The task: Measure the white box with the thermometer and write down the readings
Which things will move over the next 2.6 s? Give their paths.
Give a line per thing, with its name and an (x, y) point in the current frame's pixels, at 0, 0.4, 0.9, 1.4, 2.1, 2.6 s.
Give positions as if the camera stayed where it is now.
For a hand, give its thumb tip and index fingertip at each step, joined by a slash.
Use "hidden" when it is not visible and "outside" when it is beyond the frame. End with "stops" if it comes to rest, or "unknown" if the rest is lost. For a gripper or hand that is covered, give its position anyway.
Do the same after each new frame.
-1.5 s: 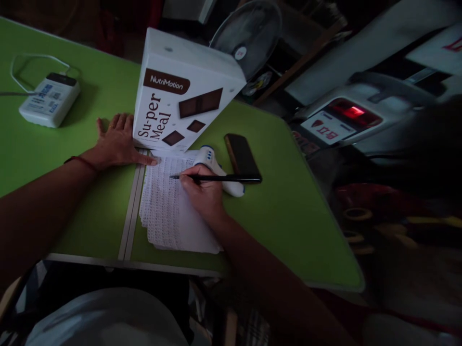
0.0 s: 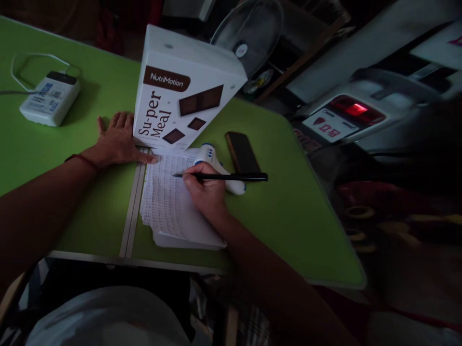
right hand: (186, 175)/(186, 178) (183, 176)/(182, 179) (182, 176)/(183, 180) (183, 176)/(184, 179) (183, 177)/(184, 179) (185, 171)/(181, 170)

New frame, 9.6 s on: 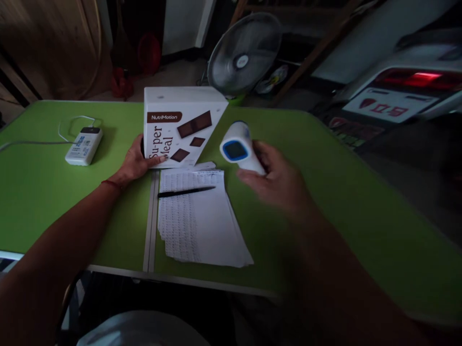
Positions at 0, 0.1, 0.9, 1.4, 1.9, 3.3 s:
white Super Meal box: (180, 129) (181, 129) (188, 133) stops
white and blue infrared thermometer: (243, 154) (244, 152) (209, 172) (210, 172) (208, 174) (214, 169)
black pen: (186, 191) (186, 191) (186, 191) (186, 191) (186, 191) (242, 183)
right hand: (231, 173)/(236, 158) (226, 172)/(229, 164) (198, 180)/(194, 183) (200, 180)/(195, 182) (195, 183)/(197, 183) (212, 180)/(217, 179)

